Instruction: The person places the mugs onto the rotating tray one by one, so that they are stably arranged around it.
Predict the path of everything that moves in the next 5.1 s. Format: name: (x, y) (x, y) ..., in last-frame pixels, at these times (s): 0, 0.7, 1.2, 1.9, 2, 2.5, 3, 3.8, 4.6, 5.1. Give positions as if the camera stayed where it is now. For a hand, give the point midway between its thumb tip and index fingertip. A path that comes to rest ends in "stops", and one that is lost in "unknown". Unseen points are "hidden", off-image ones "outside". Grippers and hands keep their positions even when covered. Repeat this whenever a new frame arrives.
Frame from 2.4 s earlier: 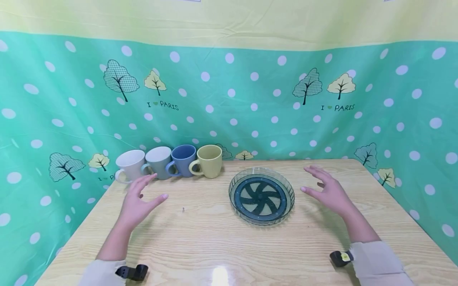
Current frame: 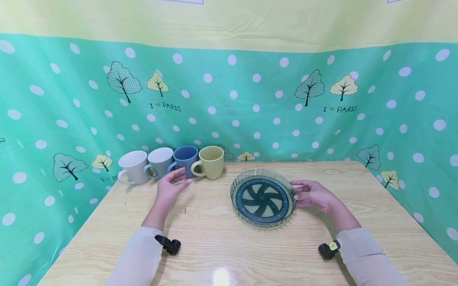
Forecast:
yellow mug: (212, 162) (212, 162) (212, 162) (212, 162) (212, 162) (213, 164) (214, 167) (215, 168) (218, 167) (221, 165)
left hand: (184, 174) (189, 172) (193, 170) (197, 171) (197, 172) (197, 173) (195, 176) (196, 178) (198, 176) (201, 174)

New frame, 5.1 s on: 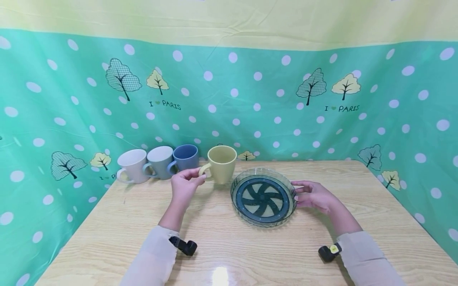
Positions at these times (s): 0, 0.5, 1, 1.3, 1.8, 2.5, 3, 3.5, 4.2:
yellow mug: (222, 164) (226, 163) (231, 163) (234, 162) (242, 161) (250, 160) (256, 162) (261, 166) (261, 168)
left hand: (201, 174) (205, 171) (209, 170) (212, 170) (220, 168) (229, 166) (235, 168) (239, 171) (239, 172)

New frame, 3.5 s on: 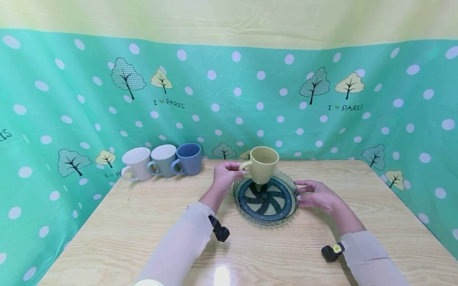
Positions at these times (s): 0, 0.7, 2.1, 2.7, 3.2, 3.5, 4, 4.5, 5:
left hand: (242, 170) (242, 170) (238, 166) (235, 166) (234, 170) (233, 173) (220, 173) (203, 171) (187, 172)
right hand: (295, 192) (296, 192) (295, 193) (295, 186) (288, 178) (289, 180) (291, 185) (293, 186) (293, 188)

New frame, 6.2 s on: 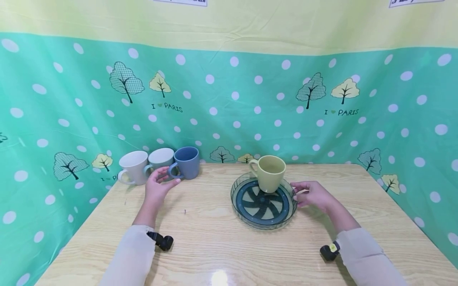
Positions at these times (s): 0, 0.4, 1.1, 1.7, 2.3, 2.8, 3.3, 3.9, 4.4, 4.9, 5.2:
dark blue mug: (188, 163) (188, 163) (188, 163) (187, 162) (187, 163) (186, 162) (187, 162) (192, 163) (196, 166) (200, 167) (203, 167)
left hand: (169, 174) (168, 173) (168, 170) (169, 170) (170, 173) (169, 174) (169, 173) (172, 174) (175, 176) (178, 177) (181, 177)

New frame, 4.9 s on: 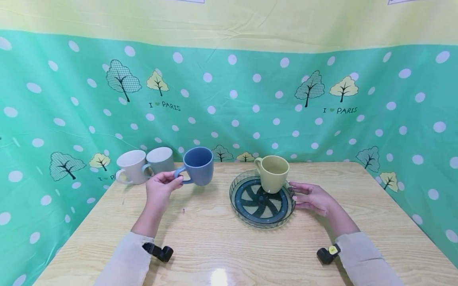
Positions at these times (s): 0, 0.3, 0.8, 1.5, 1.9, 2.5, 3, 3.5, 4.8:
dark blue mug: (199, 166) (202, 166) (207, 167) (215, 168) (218, 167) (226, 167) (233, 167) (238, 167) (247, 172)
left hand: (177, 176) (179, 176) (182, 177) (190, 175) (194, 174) (202, 174) (209, 174) (215, 174) (227, 179)

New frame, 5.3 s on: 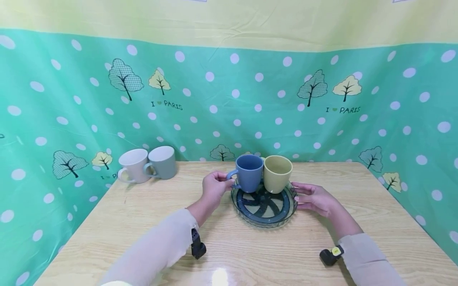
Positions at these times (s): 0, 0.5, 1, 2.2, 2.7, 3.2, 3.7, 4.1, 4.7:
yellow mug: (277, 174) (277, 174) (277, 174) (277, 174) (277, 174) (281, 177) (284, 181) (286, 184) (286, 185)
dark blue mug: (249, 173) (250, 173) (251, 173) (251, 173) (251, 173) (253, 172) (258, 171) (261, 171) (262, 171)
left hand: (230, 180) (230, 181) (230, 180) (220, 183) (217, 187) (209, 188) (200, 188) (192, 186) (182, 184)
right hand: (293, 192) (293, 193) (293, 194) (293, 188) (292, 185) (292, 188) (295, 195) (297, 199) (299, 200)

